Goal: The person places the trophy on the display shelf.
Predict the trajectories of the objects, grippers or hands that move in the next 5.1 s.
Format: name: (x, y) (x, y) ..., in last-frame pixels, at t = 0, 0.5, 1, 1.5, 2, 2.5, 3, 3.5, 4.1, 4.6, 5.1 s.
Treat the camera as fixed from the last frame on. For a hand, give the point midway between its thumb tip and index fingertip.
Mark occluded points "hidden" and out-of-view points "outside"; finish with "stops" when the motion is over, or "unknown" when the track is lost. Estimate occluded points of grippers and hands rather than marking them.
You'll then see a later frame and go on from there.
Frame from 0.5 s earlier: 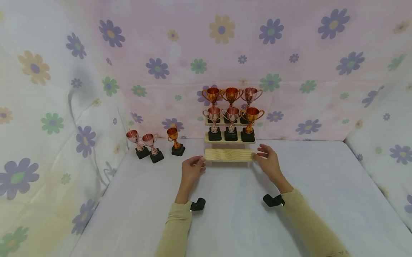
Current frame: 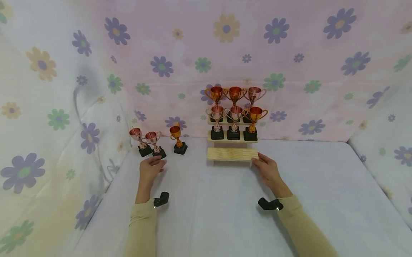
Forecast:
small rose-gold trophy with black base: (156, 146) (156, 146) (156, 146) (155, 145) (157, 150) (187, 150) (226, 142) (244, 144) (250, 144) stops
left hand: (160, 158) (144, 144) (153, 142) (151, 139) (150, 137) (181, 137) (224, 132) (244, 133) (250, 133) stops

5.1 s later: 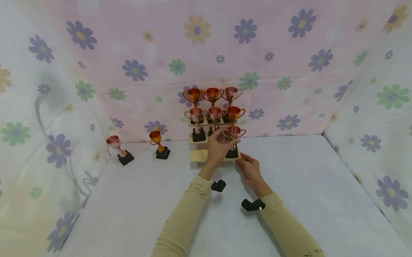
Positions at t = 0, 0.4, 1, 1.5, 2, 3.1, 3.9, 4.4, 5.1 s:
small gold trophy with black base: (159, 145) (159, 145) (159, 145) (159, 145) (160, 144) (159, 146) (189, 146) (213, 145) (215, 143)
left hand: (230, 133) (210, 146) (166, 157) (150, 149) (153, 139) (152, 137) (182, 138) (207, 136) (210, 135)

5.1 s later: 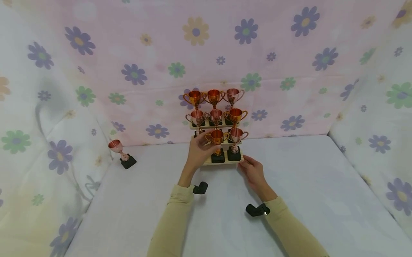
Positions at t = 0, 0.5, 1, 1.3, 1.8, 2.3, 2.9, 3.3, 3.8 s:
small rose-gold trophy with black base: (122, 154) (122, 154) (122, 154) (122, 154) (122, 152) (127, 151) (149, 153) (173, 154) (197, 149)
left hand: (212, 138) (161, 159) (120, 155) (117, 149) (114, 143) (121, 140) (140, 142) (164, 143) (190, 141)

